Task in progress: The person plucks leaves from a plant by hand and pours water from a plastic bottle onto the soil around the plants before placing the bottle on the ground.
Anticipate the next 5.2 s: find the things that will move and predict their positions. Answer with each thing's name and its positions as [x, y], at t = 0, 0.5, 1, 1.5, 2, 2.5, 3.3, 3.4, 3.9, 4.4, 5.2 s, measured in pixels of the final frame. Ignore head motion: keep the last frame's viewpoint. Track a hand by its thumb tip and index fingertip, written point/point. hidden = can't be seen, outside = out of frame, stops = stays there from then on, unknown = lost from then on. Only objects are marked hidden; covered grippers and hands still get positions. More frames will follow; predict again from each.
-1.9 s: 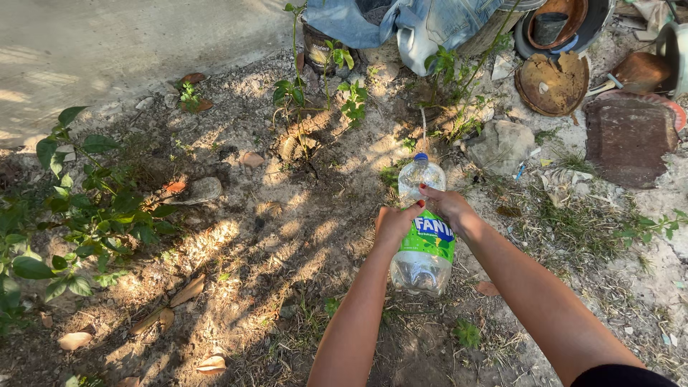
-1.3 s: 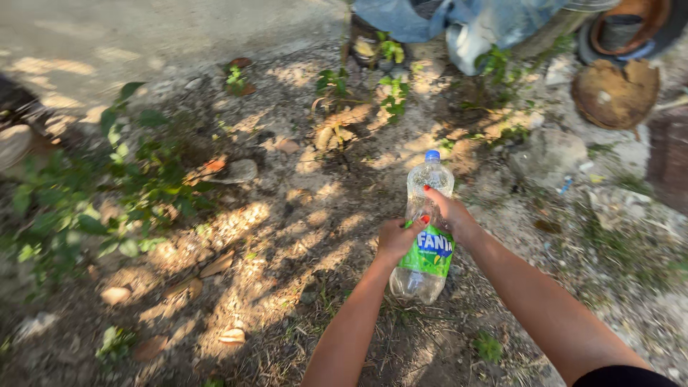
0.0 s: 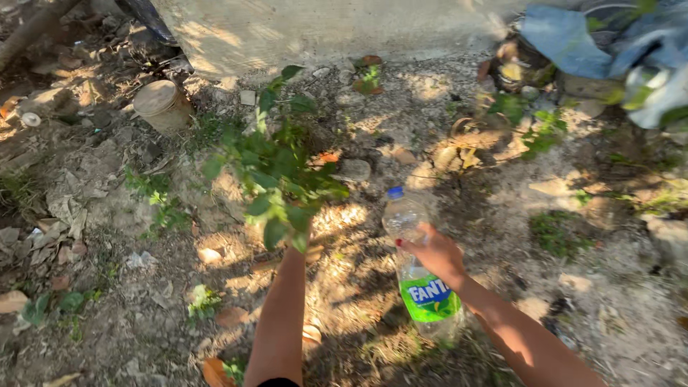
clear plastic Fanta bottle with green label: [423, 266] [388, 261] [370, 248] [357, 245] [361, 241] [368, 243] [354, 232] stops
tall leafy pepper plant: [277, 177] [331, 173] [323, 128] [314, 129] [340, 145] [348, 153] [341, 148] [338, 145] [293, 139] [295, 140] [287, 131]
left hand: [317, 203]/[306, 204] [311, 178]/[309, 185] [318, 164]/[310, 159] [313, 159]/[309, 152] [318, 164]/[307, 153] [318, 178]/[312, 164] [318, 177]/[311, 161] [319, 180]/[314, 164] [319, 207]/[321, 203] [310, 186]/[304, 182] [296, 181]/[298, 177]
right hand: [398, 243]/[422, 225] [382, 235]/[410, 231] [361, 232]/[391, 227] [348, 235]/[368, 227] [351, 231]/[375, 225] [362, 226]/[381, 219] [340, 191]/[352, 179] [323, 180]/[334, 167] [322, 150]/[322, 149] [328, 152]/[329, 152] [318, 143]/[318, 142]

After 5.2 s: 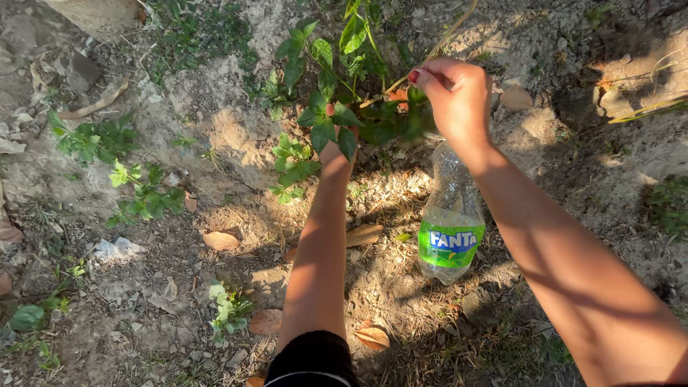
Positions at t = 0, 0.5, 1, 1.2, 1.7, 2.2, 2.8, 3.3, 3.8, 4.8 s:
tall leafy pepper plant: [419, 70] [421, 74] [421, 79] [428, 84] [420, 79] [428, 77] [399, 73] [406, 65] [462, 95] [433, 87]
left hand: [329, 115]/[331, 108] [335, 111]/[340, 106] [355, 111]/[344, 109] [350, 104]/[341, 110] [360, 110]/[359, 109] [333, 108]/[341, 101] [309, 112]/[328, 107] [345, 107]/[346, 104] [334, 116]/[338, 103] [355, 112]/[352, 114]
right hand: [418, 72]/[417, 69] [418, 82]/[418, 77] [406, 92]/[411, 85] [405, 101]/[406, 89] [408, 97]/[411, 91] [417, 118]/[425, 100] [528, 186]/[529, 180] [499, 183]/[503, 172] [468, 168]/[475, 152] [412, 107]/[422, 107]

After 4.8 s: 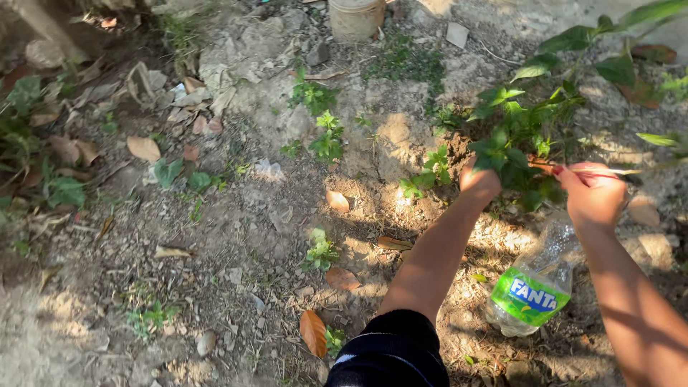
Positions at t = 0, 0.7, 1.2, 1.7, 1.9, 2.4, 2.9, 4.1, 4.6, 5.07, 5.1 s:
tall leafy pepper plant: [581, 167] [559, 143] [564, 154] [538, 139] [530, 135] [520, 116] [521, 109] [522, 93] [527, 91] [508, 86] [508, 85]
left hand: [495, 164]/[491, 166] [523, 172]/[520, 164] [533, 162]/[528, 158] [523, 153]/[516, 153] [521, 150]/[511, 152] [511, 155]/[501, 159] [508, 155]/[501, 156] [513, 153]/[503, 158] stops
right hand: [561, 169]/[569, 173] [552, 154]/[554, 151] [550, 159]/[551, 156] [623, 214]/[627, 212] [621, 257]/[624, 257] [625, 272]/[627, 274] [686, 251]/outside [674, 238]/outside [671, 249]/outside [681, 250]/outside [679, 247]/outside

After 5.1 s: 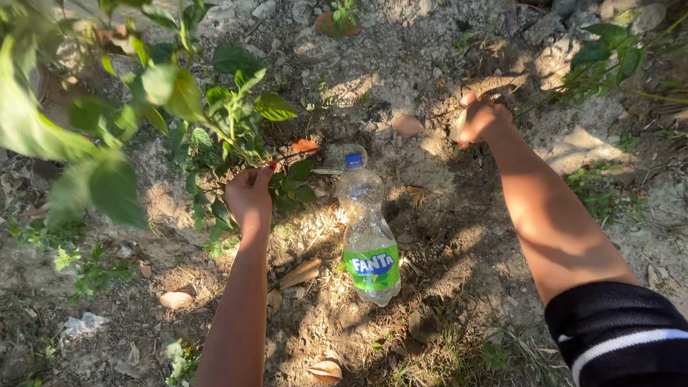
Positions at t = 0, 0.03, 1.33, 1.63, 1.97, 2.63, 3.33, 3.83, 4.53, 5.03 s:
tall leafy pepper plant: [210, 118] [208, 118] [189, 193] [194, 199] [204, 201] [214, 199] [201, 199] [206, 176] [238, 162] [226, 176]
left hand: [269, 165]/[267, 174] [268, 165]/[267, 174] [268, 150]/[253, 157] [269, 148]/[252, 154] [267, 145]/[251, 143] [267, 144]/[257, 148] [278, 156]/[256, 161] [279, 158]/[264, 158] [280, 163]/[274, 159] [282, 163]/[278, 158]
right hand: [460, 141]/[471, 99] [456, 141]/[466, 99] [290, 214]/[308, 183] [285, 214]/[301, 186] [299, 196]/[304, 159] [296, 202]/[300, 175] [301, 191]/[306, 160] [314, 174]/[302, 164] [318, 178]/[305, 158] [309, 175]/[300, 165]

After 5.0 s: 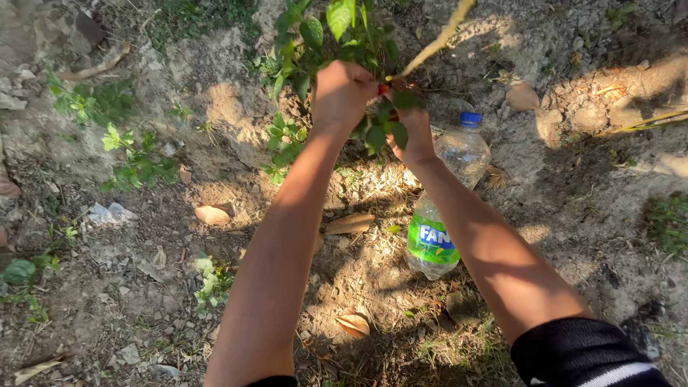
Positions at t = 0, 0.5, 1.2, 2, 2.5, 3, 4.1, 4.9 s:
clear plastic Fanta bottle with green label: [447, 199] [447, 199] [447, 199] [439, 195] [420, 227] [352, 259] [279, 247] [162, 255]
tall leafy pepper plant: [403, 70] [436, 115] [437, 67] stops
left hand: [378, 87]/[373, 80] [375, 101]/[368, 80] [341, 101]/[338, 95] [465, 195]/[413, 158] [447, 232]/[400, 171] [399, 268]/[378, 197] [334, 233]/[326, 192] [229, 199]/[211, 182]
right hand: [386, 112]/[380, 98] [393, 126]/[391, 121] [449, 118]/[453, 114] [506, 169]/[503, 167] [483, 153]/[475, 148] [421, 149]/[409, 148] [396, 179]/[390, 174] [431, 175]/[423, 166]

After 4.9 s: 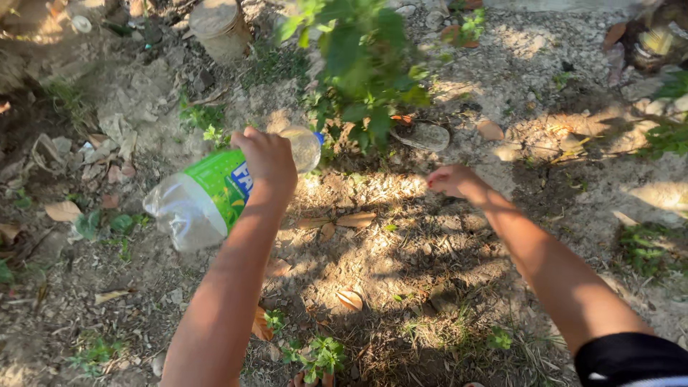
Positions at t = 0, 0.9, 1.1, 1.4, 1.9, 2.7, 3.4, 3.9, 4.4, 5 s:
clear plastic Fanta bottle with green label: [234, 184] [246, 141] [259, 139] [278, 150] [309, 213] [346, 228] [350, 230] [351, 231] [346, 229] [346, 228]
left hand: [280, 162]/[272, 151] [291, 127]/[284, 122] [301, 131]/[293, 120] [322, 137]/[319, 121] [328, 189]/[311, 182] [348, 205]/[348, 211] [355, 205]/[351, 217] [353, 205]/[351, 214] [348, 204]/[344, 212] [347, 203]/[341, 212]
right hand: [433, 189]/[428, 183] [448, 194]/[447, 190] [417, 208]/[417, 203] [367, 204]/[371, 205] [341, 173]/[320, 184] [361, 192]/[357, 205] [361, 189]/[356, 207] [368, 192]/[364, 207] [363, 191]/[359, 204] [361, 191]/[359, 205]

